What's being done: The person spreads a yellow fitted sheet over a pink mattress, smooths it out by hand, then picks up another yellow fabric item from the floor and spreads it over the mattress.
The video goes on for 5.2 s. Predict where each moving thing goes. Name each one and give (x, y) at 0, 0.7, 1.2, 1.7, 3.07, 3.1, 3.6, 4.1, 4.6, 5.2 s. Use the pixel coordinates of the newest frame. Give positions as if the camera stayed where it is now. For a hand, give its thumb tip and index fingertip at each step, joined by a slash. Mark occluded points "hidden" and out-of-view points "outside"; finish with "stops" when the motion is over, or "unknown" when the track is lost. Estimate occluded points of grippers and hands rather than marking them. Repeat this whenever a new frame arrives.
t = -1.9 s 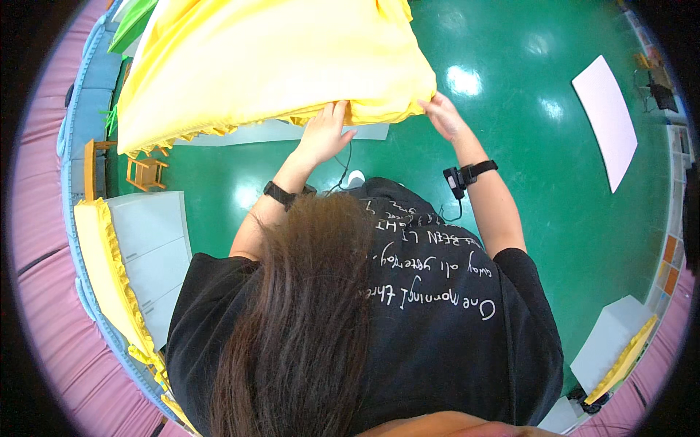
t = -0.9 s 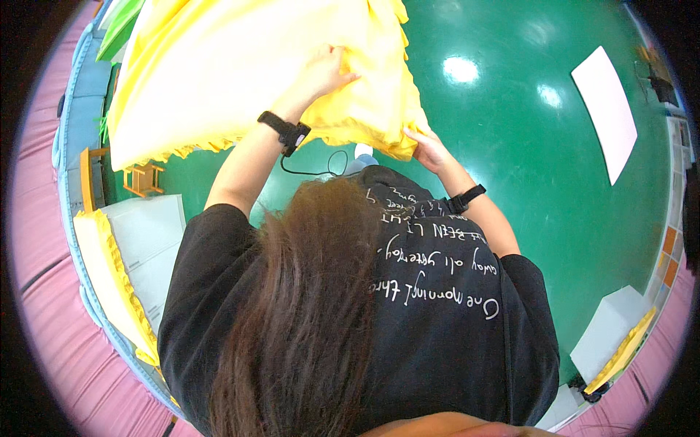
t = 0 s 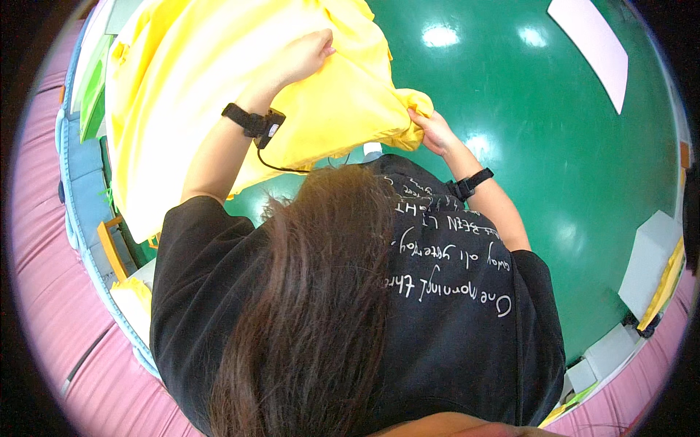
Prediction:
yellow ruffled fitted sheet: (235, 82) (235, 86) (258, 58) (219, 53) stops
pink mattress: hidden hidden outside (110, 109) stops
left hand: (334, 48)/(325, 47) (330, 51)/(322, 48) (291, 104)/(288, 96) (261, 232)/(260, 227) (158, 277)/(159, 274) (157, 277)/(157, 274) (127, 251)/(128, 249) (116, 218)/(117, 215) (106, 181)/(107, 178) (99, 131)/(101, 129)
right hand: (409, 110)/(401, 101) (389, 99)/(387, 91) (412, 45)/(407, 41) (396, 82)/(393, 88) (126, 209)/(129, 202) (126, 208)/(129, 200) (125, 194)/(132, 179) (121, 167)/(129, 158) (113, 141)/(116, 138) (111, 99)/(116, 94)

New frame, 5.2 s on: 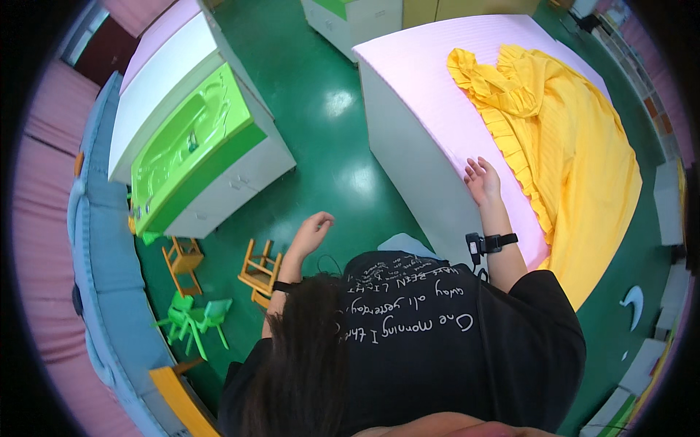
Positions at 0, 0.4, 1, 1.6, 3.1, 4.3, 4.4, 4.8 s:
yellow ruffled fitted sheet: (569, 153) (569, 153) (565, 171) (478, 133) (480, 158) (491, 155) (488, 151) (486, 148)
pink mattress: (454, 120) (454, 120) (454, 120) (471, 200) (438, 30) (440, 27) (438, 26) (435, 26)
left hand: (328, 222)/(330, 220) (385, 123)/(393, 123) (463, 75)/(475, 68) (368, 21)/(374, 25) (360, 59)/(365, 61) (372, 50)/(371, 55) (368, 50)/(368, 60) (359, 52)/(361, 59)
right hand: (481, 159)/(475, 156) (476, 153)/(469, 151) (482, 158)/(473, 156) (487, 179)/(489, 183) (451, 171)/(454, 175) (444, 175)/(440, 175) (443, 166)/(438, 163) (429, 155)/(433, 154)

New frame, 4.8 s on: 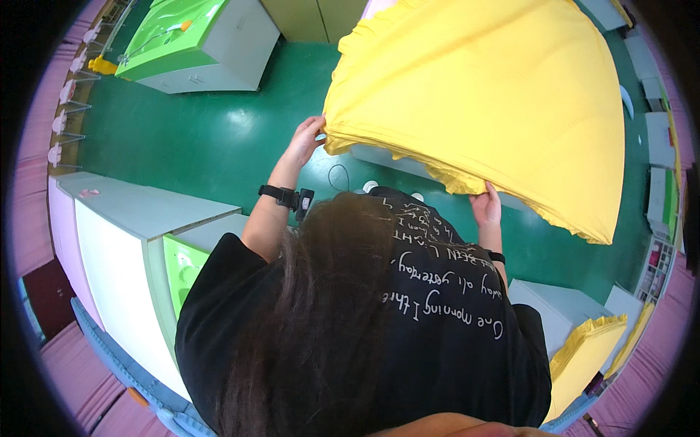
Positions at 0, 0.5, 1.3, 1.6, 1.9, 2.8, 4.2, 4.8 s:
yellow ruffled fitted sheet: (481, 98) (477, 101) (474, 103) (479, 97) (501, 94) (521, 86) (590, 186) (595, 183)
pink mattress: (377, 8) (373, 11) (376, 11) (377, 11) outside outside (490, 74) (489, 64)
left hand: (323, 115)/(329, 118) (327, 123)/(334, 118) (330, 133)/(330, 127) (332, 122)/(331, 117) (321, 115)/(318, 109) (366, 62)/(349, 58) (452, 127)/(442, 130) (457, 75)/(448, 82)
right hand: (489, 184)/(486, 177) (484, 186)/(483, 178) (477, 181)/(478, 192) (478, 176)/(479, 189) (481, 186)/(478, 193) (502, 175)/(491, 180) (524, 272)/(523, 264) (514, 274)/(526, 270)

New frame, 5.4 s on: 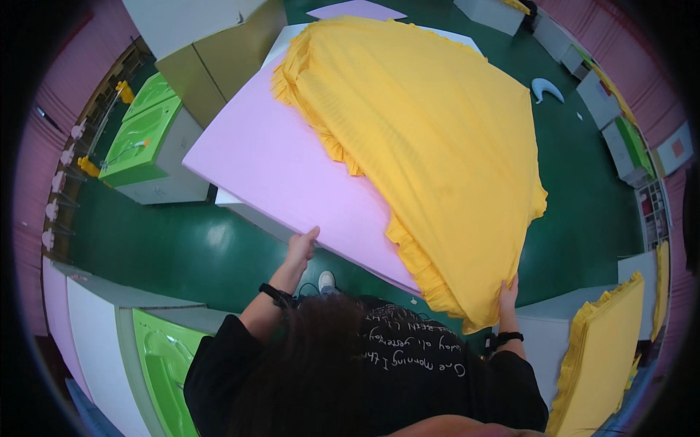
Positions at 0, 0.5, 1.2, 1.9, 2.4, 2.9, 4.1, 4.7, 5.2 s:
yellow ruffled fitted sheet: (437, 142) (421, 125) (430, 105) (402, 94) (399, 87) (394, 91) (330, 119) (338, 130) (320, 135)
pink mattress: (306, 175) (319, 190) (338, 170) (339, 167) (343, 171) (347, 174) (364, 218) (330, 206) (294, 205)
left hand: (317, 227)/(311, 236) (265, 231)/(269, 232) (274, 195)/(274, 207) (280, 149)/(282, 157) (300, 103)/(300, 104) (296, 96)/(298, 93) (202, 171)/(212, 169) (203, 179)/(214, 175) (195, 180)/(209, 175)
right hand: (505, 279)/(514, 267) (527, 236)/(541, 237) (508, 217)/(500, 220) (470, 208)/(473, 215) (429, 210)/(429, 215) (431, 211)/(429, 219) (428, 210)/(424, 218) (413, 210)/(404, 207) (386, 202)/(383, 193)

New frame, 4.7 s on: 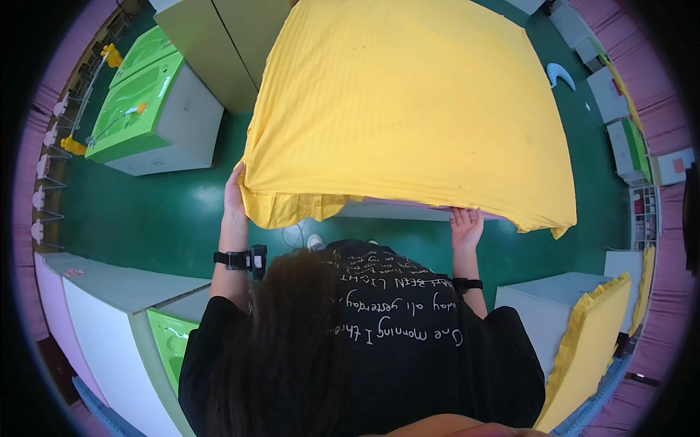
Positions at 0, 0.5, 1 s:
yellow ruffled fitted sheet: (410, 115) (389, 117) (386, 135)
pink mattress: (410, 204) (373, 203) hidden
left hand: (242, 166)/(254, 158) (231, 166)/(248, 159) (241, 190)/(253, 186)
right hand: (479, 209)/(468, 204) (462, 203)/(456, 191) (439, 218)/(434, 210)

